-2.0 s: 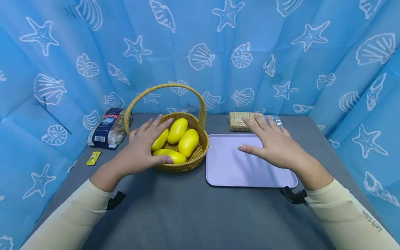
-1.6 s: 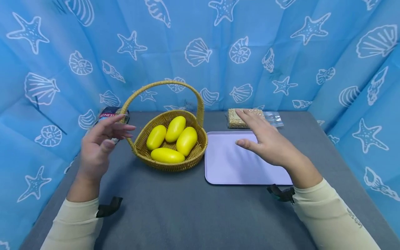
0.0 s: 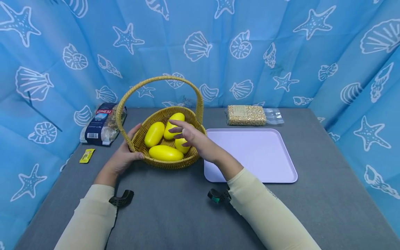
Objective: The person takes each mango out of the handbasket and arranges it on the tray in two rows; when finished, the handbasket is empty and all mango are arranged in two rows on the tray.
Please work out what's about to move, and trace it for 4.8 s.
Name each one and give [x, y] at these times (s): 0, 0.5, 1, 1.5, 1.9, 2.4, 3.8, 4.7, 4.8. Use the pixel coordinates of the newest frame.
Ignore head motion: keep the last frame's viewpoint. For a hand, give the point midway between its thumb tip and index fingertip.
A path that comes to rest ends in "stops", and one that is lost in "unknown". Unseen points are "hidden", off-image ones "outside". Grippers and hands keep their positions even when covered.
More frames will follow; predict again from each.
yellow mango: [166, 153] [166, 153] [163, 152] [167, 141] [184, 139] [211, 136] [234, 139] stops
right hand: [180, 125] [164, 136] [162, 150] [169, 140] [188, 136] [214, 133] [237, 134] stops

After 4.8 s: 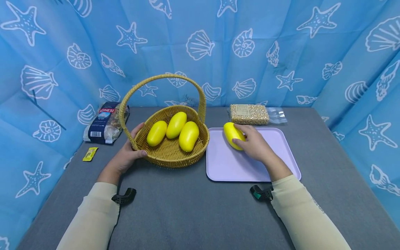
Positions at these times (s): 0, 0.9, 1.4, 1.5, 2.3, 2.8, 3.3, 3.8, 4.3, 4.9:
right hand: [238, 132] [238, 131] [237, 132] [237, 132] [246, 117] [248, 109] [226, 116] [194, 120] [182, 123] [181, 136]

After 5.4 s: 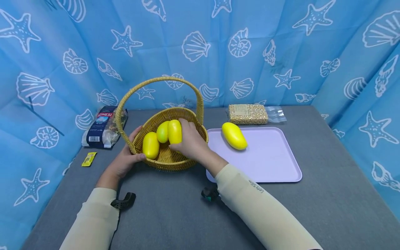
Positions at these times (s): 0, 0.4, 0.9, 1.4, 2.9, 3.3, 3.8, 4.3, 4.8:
yellow mango: [176, 134] [176, 138] [194, 142] [214, 145] [261, 130] [260, 133] stops
right hand: [177, 132] [178, 136] [196, 141] [218, 145] [266, 127] [263, 131] [264, 129] [266, 128] [274, 117]

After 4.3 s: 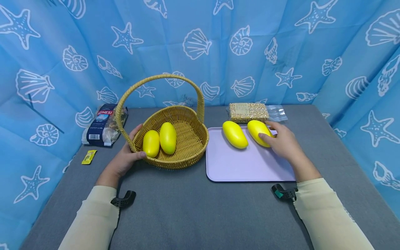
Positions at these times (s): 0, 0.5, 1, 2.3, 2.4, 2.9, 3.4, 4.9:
right hand: [267, 127] [275, 116] [279, 106] [218, 138] [211, 143] [177, 150] [169, 136] [170, 136]

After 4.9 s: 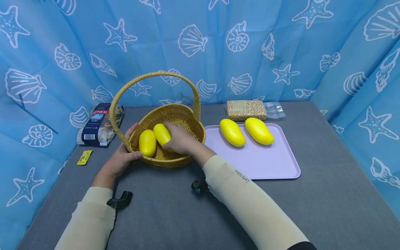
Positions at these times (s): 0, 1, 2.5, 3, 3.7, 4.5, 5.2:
yellow mango: [164, 136] [165, 133] [228, 158] [236, 161] stops
right hand: [167, 135] [168, 133] [231, 158] [239, 160] [241, 157] [242, 156] [247, 143]

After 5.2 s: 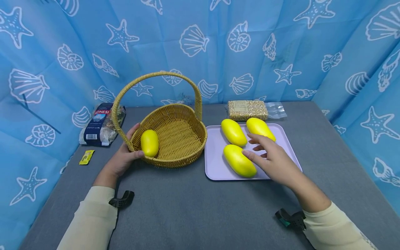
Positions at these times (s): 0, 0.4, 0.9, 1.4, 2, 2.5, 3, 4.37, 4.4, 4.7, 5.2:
yellow mango: [149, 143] [149, 143] [149, 143] [149, 143] [149, 143] [149, 143] [153, 150] [155, 134] [155, 134] [157, 136] [174, 143]
right hand: [248, 143] [251, 135] [229, 130] [200, 125] [173, 121] [158, 127] [152, 144] [159, 131] [159, 131] [162, 133] [179, 140]

